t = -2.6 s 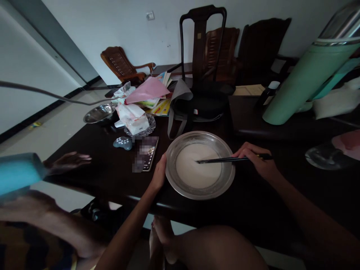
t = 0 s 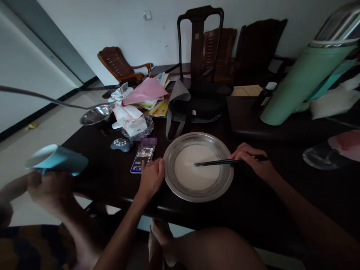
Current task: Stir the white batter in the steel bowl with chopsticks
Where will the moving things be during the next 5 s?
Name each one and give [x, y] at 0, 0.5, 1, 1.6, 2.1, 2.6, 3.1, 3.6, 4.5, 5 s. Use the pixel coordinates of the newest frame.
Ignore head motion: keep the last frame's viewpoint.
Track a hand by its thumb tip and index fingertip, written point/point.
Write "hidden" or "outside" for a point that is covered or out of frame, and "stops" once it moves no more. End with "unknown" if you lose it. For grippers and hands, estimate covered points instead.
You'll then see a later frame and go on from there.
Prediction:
pair of black chopsticks: [229, 161] [228, 168] [229, 163] [231, 163] [226, 167] [230, 163] [229, 160] [227, 165] [233, 164] [229, 163]
left hand: [163, 160]/[164, 171] [164, 157]/[161, 160] [166, 156]/[160, 157] [167, 153]/[160, 155] [164, 153]/[163, 161] [163, 160]/[165, 170] [163, 162]/[165, 172] [164, 162]/[165, 173] [163, 163]/[164, 174] [161, 166]/[163, 173]

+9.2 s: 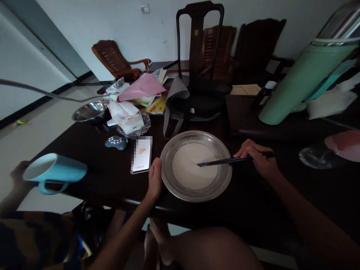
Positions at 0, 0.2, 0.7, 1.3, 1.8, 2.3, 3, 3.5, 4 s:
pair of black chopsticks: [234, 160] [225, 159] [233, 162] [233, 159] [226, 158] [230, 162] [227, 162] [231, 159] [231, 156]
right hand: [242, 149]/[238, 160] [236, 154]/[232, 161] [241, 150]/[236, 161] [243, 148]/[238, 159] [237, 153]/[233, 160] [240, 150]/[236, 161] [237, 153]/[234, 161] [240, 149]/[237, 159] [240, 149]/[236, 158]

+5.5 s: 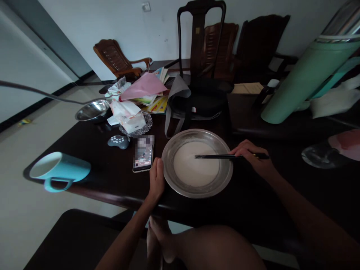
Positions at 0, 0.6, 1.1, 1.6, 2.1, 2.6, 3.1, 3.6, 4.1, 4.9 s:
left hand: [161, 159]/[163, 170] [161, 158]/[163, 169] [161, 160]/[163, 170] [162, 160]/[163, 170] [162, 157]/[163, 167] [162, 152]/[163, 162] stops

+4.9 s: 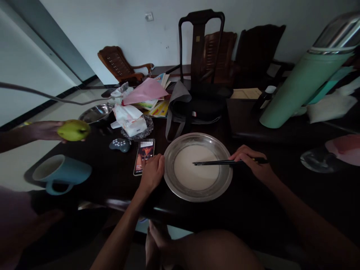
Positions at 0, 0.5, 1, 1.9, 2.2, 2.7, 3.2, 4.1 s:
left hand: [164, 157]/[163, 167] [164, 157]/[163, 167] [163, 157]/[164, 166] [164, 158]/[163, 167] [163, 158]/[163, 168] [142, 148]/[146, 146] [136, 144]/[140, 144] [130, 146]/[134, 144]

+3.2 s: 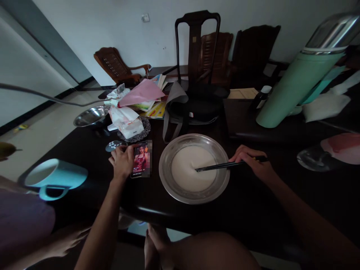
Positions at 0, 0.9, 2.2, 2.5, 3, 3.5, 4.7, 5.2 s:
left hand: [132, 147]/[136, 146] [126, 149]/[131, 146] [159, 161]/[167, 159] stops

